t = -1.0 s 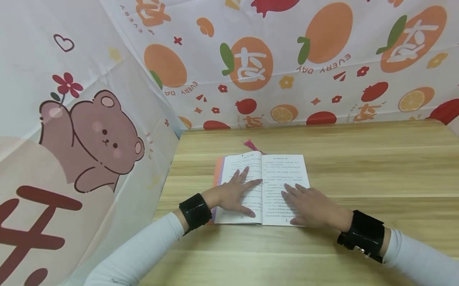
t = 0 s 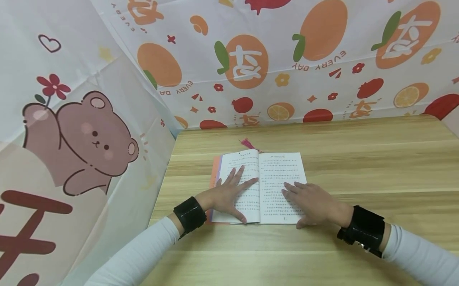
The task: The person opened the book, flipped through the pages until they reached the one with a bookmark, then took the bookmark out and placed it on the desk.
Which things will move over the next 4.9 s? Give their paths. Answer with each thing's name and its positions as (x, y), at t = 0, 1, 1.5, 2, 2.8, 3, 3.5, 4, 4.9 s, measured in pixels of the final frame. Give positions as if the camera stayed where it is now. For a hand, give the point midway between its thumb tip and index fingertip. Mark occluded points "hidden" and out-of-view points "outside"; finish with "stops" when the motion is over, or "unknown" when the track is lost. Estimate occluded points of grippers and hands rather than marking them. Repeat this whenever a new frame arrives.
right hand: (278, 211) (287, 194) (273, 185) (254, 212) (277, 213) (277, 212) (276, 213) (276, 213) (291, 215)

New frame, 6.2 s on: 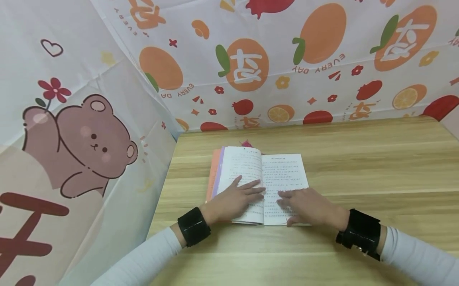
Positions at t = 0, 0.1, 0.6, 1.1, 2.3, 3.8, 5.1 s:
left hand: (247, 200) (248, 203) (246, 197) (230, 177) (212, 191) (261, 211) (260, 216)
right hand: (271, 216) (273, 215) (280, 188) (251, 216) (282, 215) (290, 216) (277, 216)

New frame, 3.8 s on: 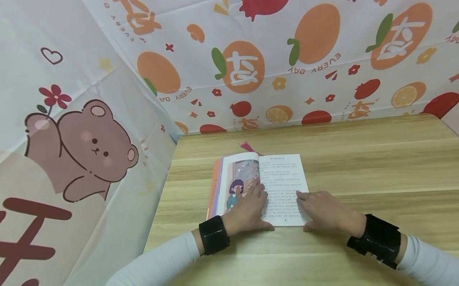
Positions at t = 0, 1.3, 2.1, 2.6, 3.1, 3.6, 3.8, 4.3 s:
left hand: (259, 211) (259, 217) (259, 204) (229, 174) (210, 191) (228, 180) (242, 196) (241, 202)
right hand: (289, 216) (276, 216) (282, 185) (251, 223) (263, 218) (263, 215) (266, 214) (270, 214)

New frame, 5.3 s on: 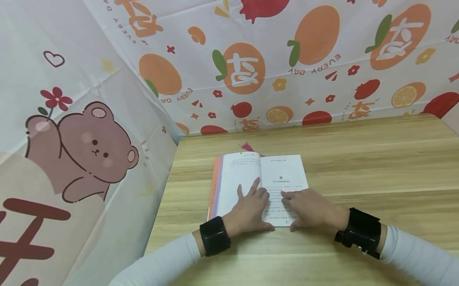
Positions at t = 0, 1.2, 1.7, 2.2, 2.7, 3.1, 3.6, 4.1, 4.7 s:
left hand: (260, 213) (259, 214) (259, 214) (259, 213) (259, 212) (260, 204) (220, 193) (209, 210) (214, 201)
right hand: (274, 216) (273, 214) (272, 215) (271, 215) (278, 209) (265, 180) (273, 203) (278, 205) (275, 201)

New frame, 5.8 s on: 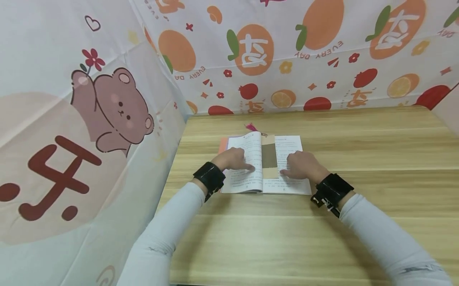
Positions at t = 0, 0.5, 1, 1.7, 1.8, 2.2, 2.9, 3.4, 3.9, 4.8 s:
brown bookmark with pink tassel: (269, 156) (269, 156) (270, 157) (269, 157) (270, 156) (285, 149) (315, 148) (325, 155) (324, 158) (322, 155)
left hand: (236, 166) (239, 162) (242, 162) stops
right hand: (276, 174) (275, 174) (265, 154) (261, 153) (262, 152) (278, 144) (308, 144) (319, 153) (320, 153) (290, 181)

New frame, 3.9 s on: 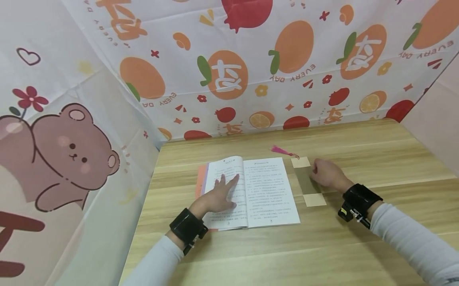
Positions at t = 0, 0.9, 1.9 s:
orange-covered paperback book: (245, 192) (244, 192) (271, 188)
right hand: (303, 174) (275, 209) (285, 203)

